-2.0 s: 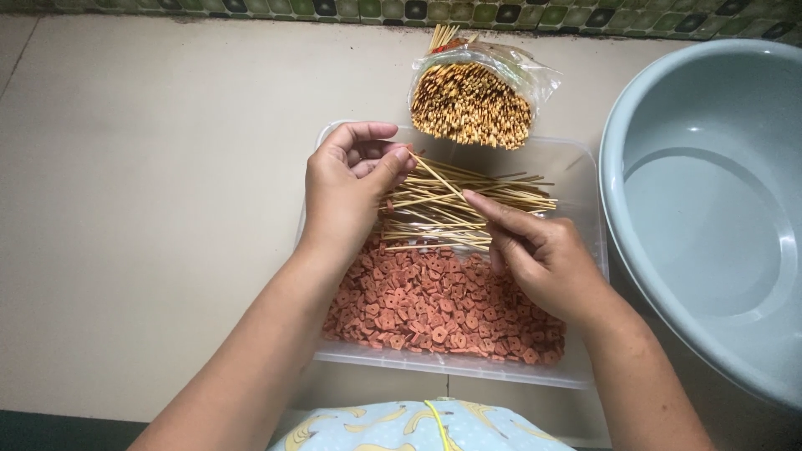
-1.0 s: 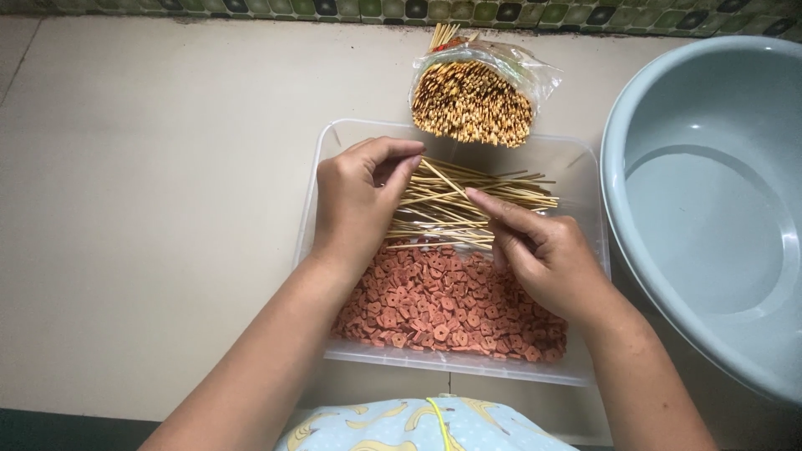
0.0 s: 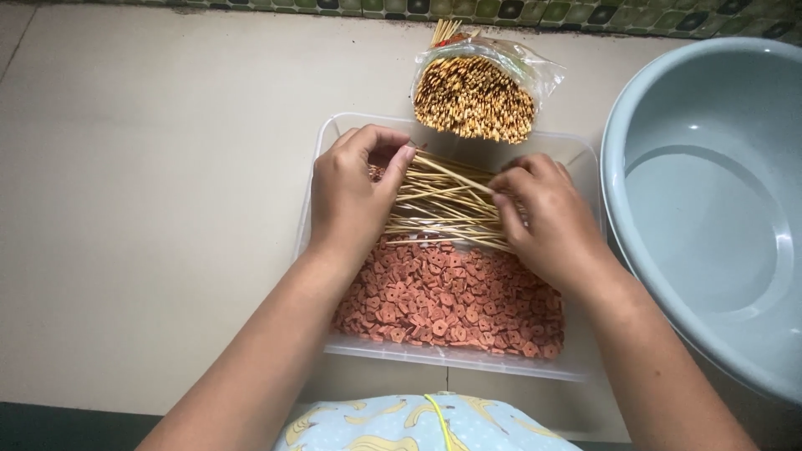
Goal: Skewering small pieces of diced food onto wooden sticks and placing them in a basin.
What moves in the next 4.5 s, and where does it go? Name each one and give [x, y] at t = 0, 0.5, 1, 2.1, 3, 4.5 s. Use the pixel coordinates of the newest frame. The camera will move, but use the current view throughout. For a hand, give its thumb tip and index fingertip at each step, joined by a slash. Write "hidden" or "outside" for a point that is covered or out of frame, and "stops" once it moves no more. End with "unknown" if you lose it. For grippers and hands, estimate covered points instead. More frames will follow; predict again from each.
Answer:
large bunch of food-tipped skewers: [451, 204] [446, 191] [443, 196] [441, 167] [436, 160] [461, 167]
left hand: [409, 151]/[405, 143] [400, 166]/[395, 152] [388, 141]/[386, 118] [304, 89]/[381, 94] [311, 153]/[394, 133] [331, 140]/[428, 133]
right hand: [497, 198]/[491, 186] [458, 218]/[464, 176] [451, 220]/[462, 197] [471, 203]/[470, 196] [456, 200]/[460, 188] [463, 211]/[424, 169]

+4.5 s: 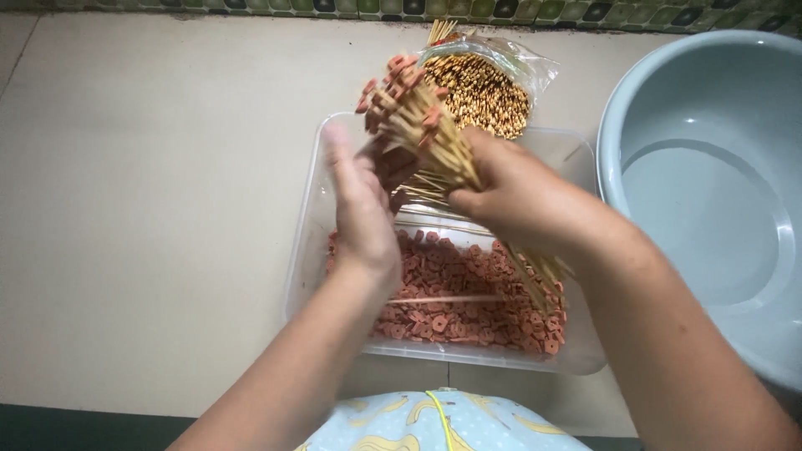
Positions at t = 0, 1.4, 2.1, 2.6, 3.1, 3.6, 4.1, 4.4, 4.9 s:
large bunch of food-tipped skewers: [457, 160] [461, 198] [567, 205] [591, 207] [693, 189] outside [753, 227] [752, 228] [729, 220]
left hand: [328, 135]/[424, 128] [377, 125]/[421, 139] [469, 131]/[483, 148] [481, 145]/[485, 155] [590, 123]/[592, 117] outside [689, 226]/[690, 210] [679, 214]/[684, 192] outside
right hand: [460, 205]/[422, 164] [492, 235]/[487, 215] [514, 227]/[516, 200] [541, 213]/[532, 196] [615, 197]/[619, 170] outside [747, 264]/[729, 231] [795, 259]/[776, 221] [772, 205]/[774, 157]

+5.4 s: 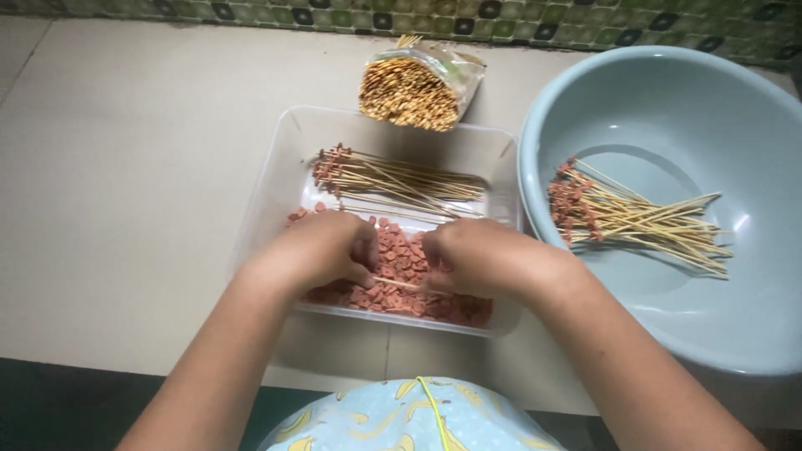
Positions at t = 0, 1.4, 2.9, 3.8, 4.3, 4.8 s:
large bunch of food-tipped skewers: [633, 222] [633, 222] [633, 222] [633, 222] [646, 235] [640, 232]
small bunch of food-tipped skewers: [396, 182] [398, 201] [376, 172] [673, 204] hidden hidden
left hand: [368, 297]/[368, 276] [386, 232]/[384, 188] [274, 73]/[356, 120] [686, 240]/[640, 186] [603, 252]/[617, 205] [592, 254]/[599, 200]
right hand: [426, 282]/[438, 272] [423, 224]/[421, 206] [385, 201]/[396, 200] [657, 236]/[695, 231] [640, 272]/[663, 208] [661, 265]/[652, 226]

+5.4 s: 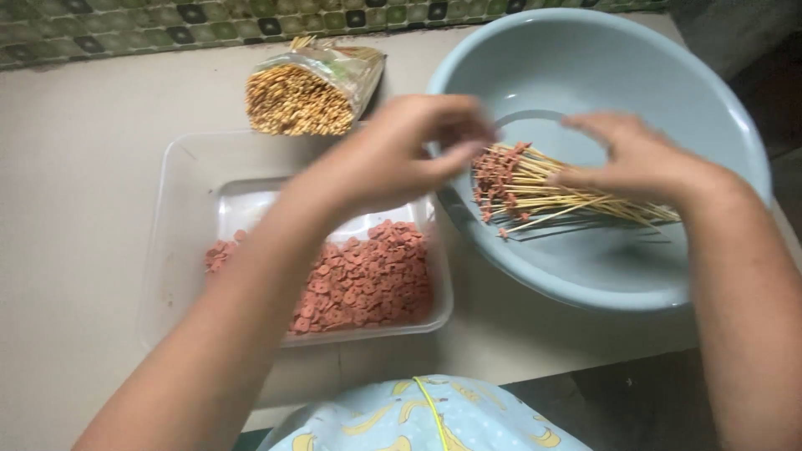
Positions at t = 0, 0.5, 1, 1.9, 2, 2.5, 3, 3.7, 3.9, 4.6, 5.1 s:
left hand: [481, 150]/[498, 145] [290, 233]/[268, 204] [271, 267]/[269, 253] [266, 184]/[267, 161] [272, 161]/[272, 147] [272, 130]/[263, 131] [235, 98]/[223, 108] [330, 280]/[335, 271] [347, 309]/[345, 247] [327, 301]/[339, 274] [307, 266]/[333, 258]
right hand: [552, 183]/[562, 121] [284, 226]/[306, 191] [286, 254]/[303, 241] [303, 245]/[347, 236] [306, 259]/[359, 255] [311, 229]/[341, 210] [309, 146]/[295, 157] [324, 196]/[315, 208] [315, 196]/[308, 192] [340, 203]/[323, 187] [338, 207]/[324, 195]

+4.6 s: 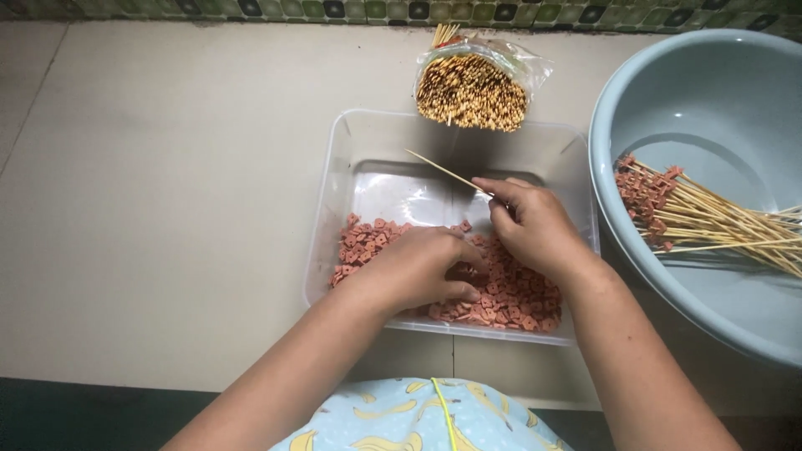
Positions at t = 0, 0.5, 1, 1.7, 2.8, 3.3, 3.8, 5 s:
wooden skewer: [466, 182] [464, 187] [454, 185] [463, 180] [439, 176] [444, 180] [453, 211] hidden
left hand: [472, 297]/[481, 271] [455, 258]/[480, 254] [444, 251]/[459, 237] [462, 220]/[467, 213] [391, 148]/[384, 129] [397, 160]/[403, 148] [420, 209]/[427, 202] [446, 82]/[448, 98]
right hand: [494, 201]/[475, 181] [493, 204]/[474, 189] [488, 201]/[470, 188] [490, 196]/[471, 182] [487, 212]/[460, 188] [483, 207]/[457, 184] [479, 217]/[458, 209] [485, 217]/[472, 211]

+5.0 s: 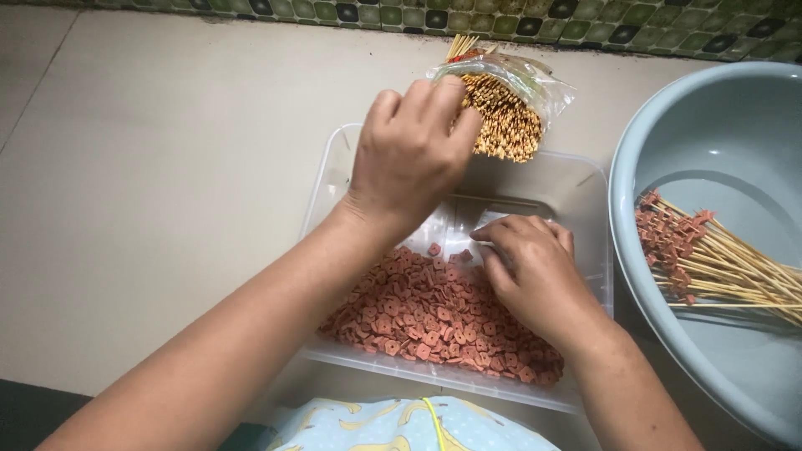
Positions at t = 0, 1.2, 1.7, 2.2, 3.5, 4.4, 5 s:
left hand: [450, 108]/[450, 125] [527, 376]/[547, 332] [491, 337]/[520, 319] [480, 328]/[501, 319] [424, 216]/[432, 209] [403, 165]/[409, 151] [409, 168]/[412, 154]
right hand: [484, 253]/[472, 244] [483, 233]/[478, 249] [481, 234]/[475, 251] [480, 236]/[477, 253] [487, 220]/[479, 229] [499, 236]/[476, 208] [500, 239]/[473, 212]

